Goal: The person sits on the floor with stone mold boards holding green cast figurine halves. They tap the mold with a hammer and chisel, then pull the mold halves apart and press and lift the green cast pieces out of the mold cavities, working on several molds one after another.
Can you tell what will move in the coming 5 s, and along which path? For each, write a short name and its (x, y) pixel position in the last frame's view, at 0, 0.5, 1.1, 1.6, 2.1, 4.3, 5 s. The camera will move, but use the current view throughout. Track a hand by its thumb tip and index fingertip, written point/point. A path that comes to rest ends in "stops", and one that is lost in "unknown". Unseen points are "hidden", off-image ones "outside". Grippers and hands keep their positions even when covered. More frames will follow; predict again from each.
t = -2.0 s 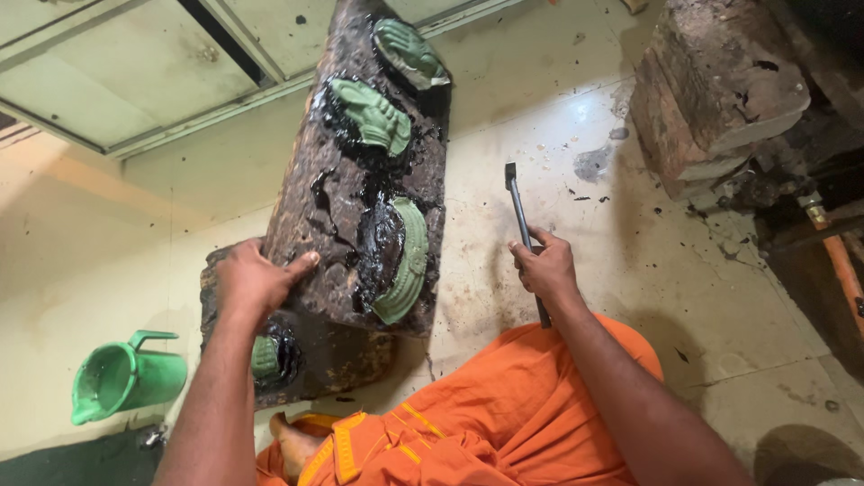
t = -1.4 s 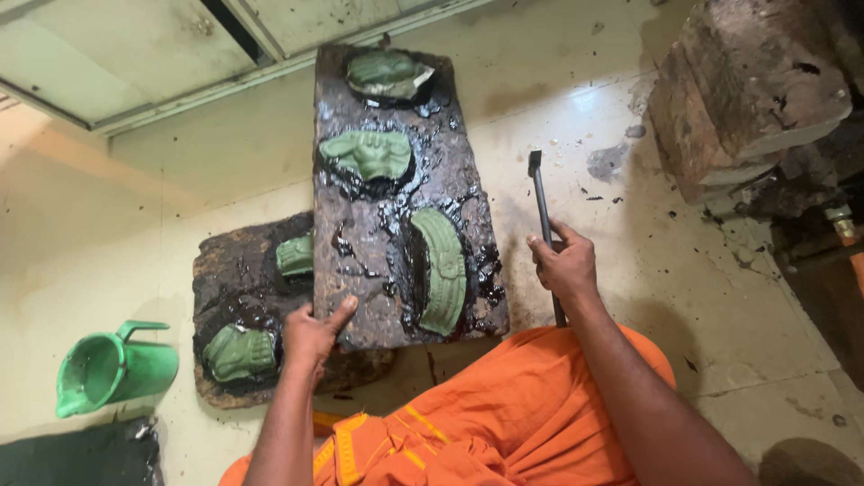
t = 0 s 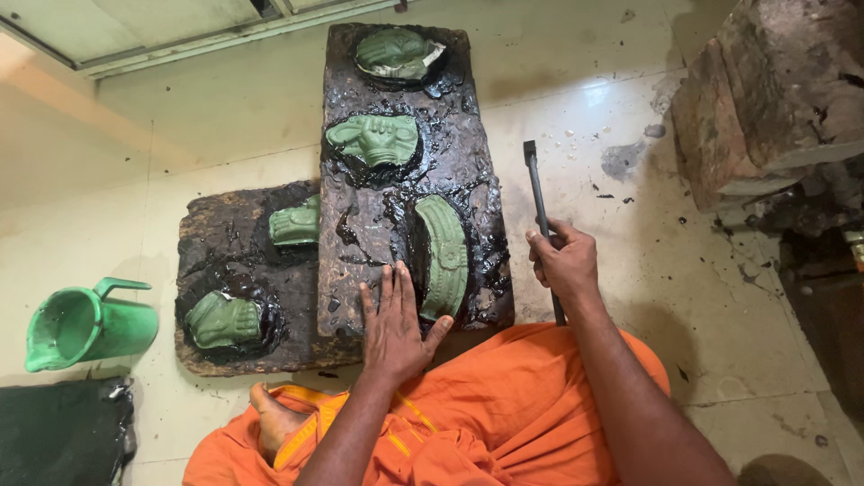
small black metal hammer: (544, 229) (544, 230) (542, 230) (548, 231) (593, 224) (599, 216) (578, 219)
left hand: (450, 318)/(398, 265) (436, 294)/(387, 251) (436, 268)/(397, 240) (427, 248)/(392, 220) (132, 303)/(76, 318) outside (474, 310)/(413, 261)
right hand: (531, 233)/(534, 220) (531, 232)/(534, 219) (530, 233)/(532, 221) (537, 238)/(539, 227) (580, 229)/(583, 223) (583, 221)/(588, 208) (564, 224)/(566, 216)

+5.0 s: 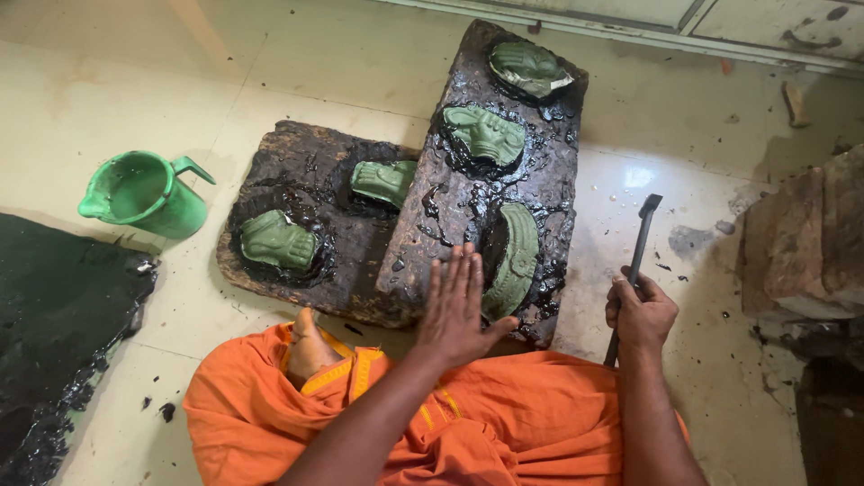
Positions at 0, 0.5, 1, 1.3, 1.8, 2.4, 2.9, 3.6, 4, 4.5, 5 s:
left hand: (513, 321)/(470, 255) (483, 281)/(440, 232) (473, 231)/(439, 201) (495, 229)/(461, 193) (495, 239)/(463, 202) (501, 238)/(476, 207) (502, 237)/(478, 212) (478, 209)/(456, 179) (495, 244)/(469, 193) (511, 259)/(483, 204) (491, 312)/(459, 254)

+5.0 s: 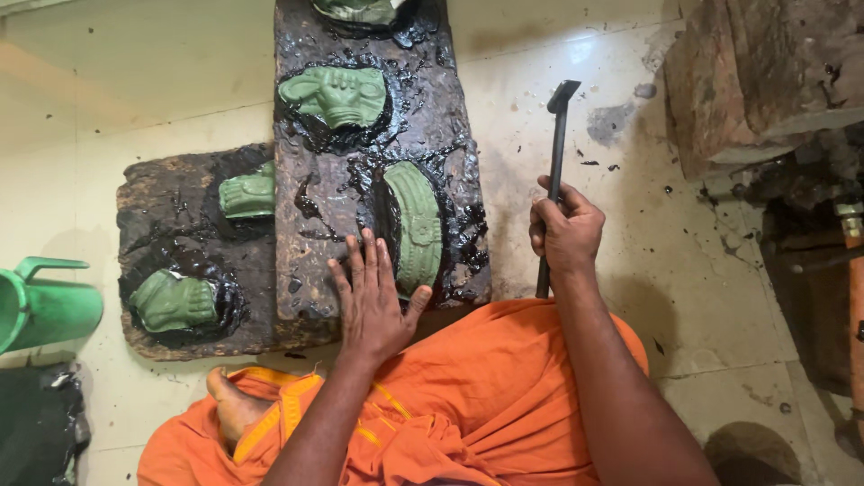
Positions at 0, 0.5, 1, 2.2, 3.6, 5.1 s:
left hand: (425, 284)/(372, 236) (419, 286)/(368, 231) (403, 245)/(355, 201) (400, 213)/(360, 171) (399, 267)/(342, 223) (394, 205)/(366, 168)

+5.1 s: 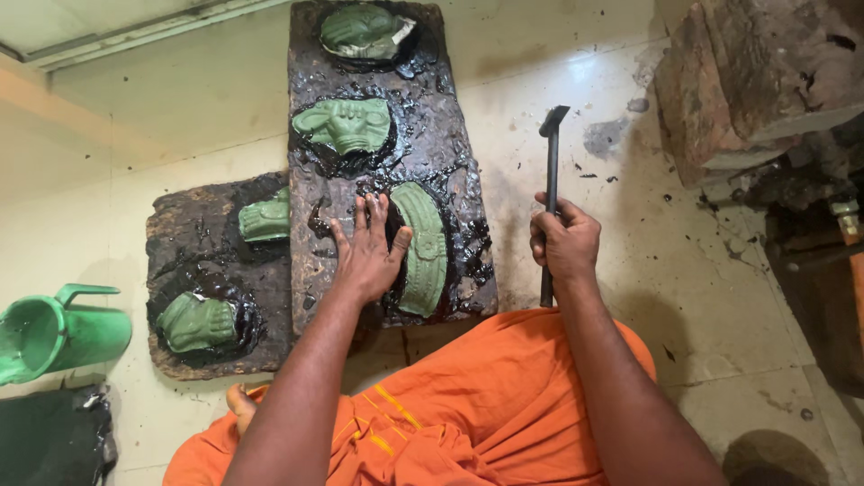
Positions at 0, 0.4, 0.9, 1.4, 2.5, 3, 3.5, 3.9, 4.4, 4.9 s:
left hand: (401, 223)/(375, 190) (400, 225)/(363, 192) (387, 201)/(340, 165) (407, 178)/(367, 135) (407, 229)/(376, 180) (420, 258)/(398, 210) (427, 262)/(389, 217) (417, 273)/(384, 233) (392, 293)/(360, 258) (397, 292)/(357, 258)

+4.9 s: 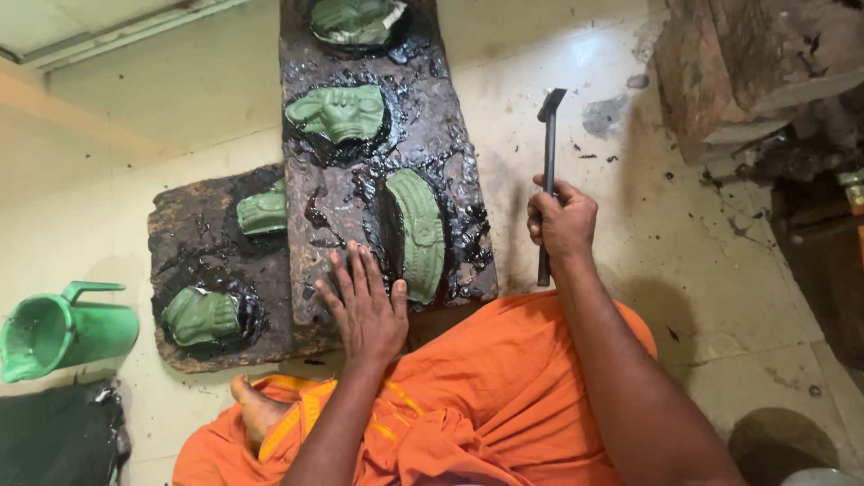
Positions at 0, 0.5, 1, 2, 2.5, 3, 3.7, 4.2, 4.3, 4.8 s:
long dark wooden board with three green casts: (379, 150) (379, 150) (379, 150) (379, 150) (384, 152) (383, 154) (427, 142) (453, 122) stops
small black metal hammer: (548, 188) (547, 190) (549, 191) (674, 240) (687, 305) (670, 298) stops
left hand: (397, 280)/(356, 247) (421, 296)/(385, 255) (411, 276)/(365, 239) (308, 315)/(272, 311) (335, 297)/(341, 285) (316, 285)/(336, 286) (388, 273)/(401, 287) (441, 257)/(432, 273) (436, 264)/(420, 280) (472, 289)/(426, 254)
right hand: (536, 197)/(536, 180) (536, 198)/(535, 181) (534, 198)/(534, 184) (662, 248)/(670, 232) (680, 331)/(692, 318) (518, 261)/(531, 237) (560, 224)/(595, 207) (612, 192)/(633, 189) (611, 193)/(638, 189) (601, 205)/(616, 206)

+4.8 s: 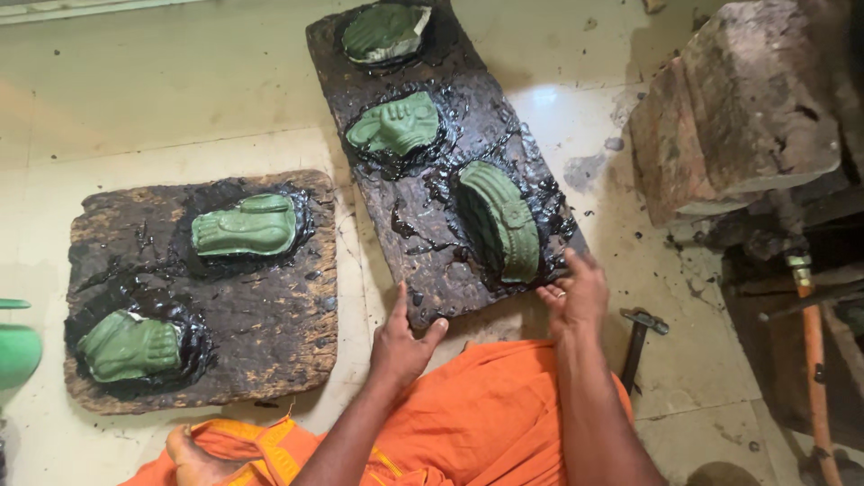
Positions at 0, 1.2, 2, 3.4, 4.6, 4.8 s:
square dark wooden board with two green casts: (203, 292) (203, 292) (203, 292) (237, 284) (263, 281) (268, 283)
left hand: (444, 328)/(398, 287) (445, 153)/(427, 122) (454, 156)/(427, 116) (75, 367)/(40, 362) (184, 356)/(168, 360) (182, 362)/(173, 366)
right hand: (573, 254)/(583, 255) (569, 252)/(588, 228) (565, 241)/(570, 225) (556, 233)/(554, 222) (253, 247)/(244, 184) (263, 242)/(255, 193)

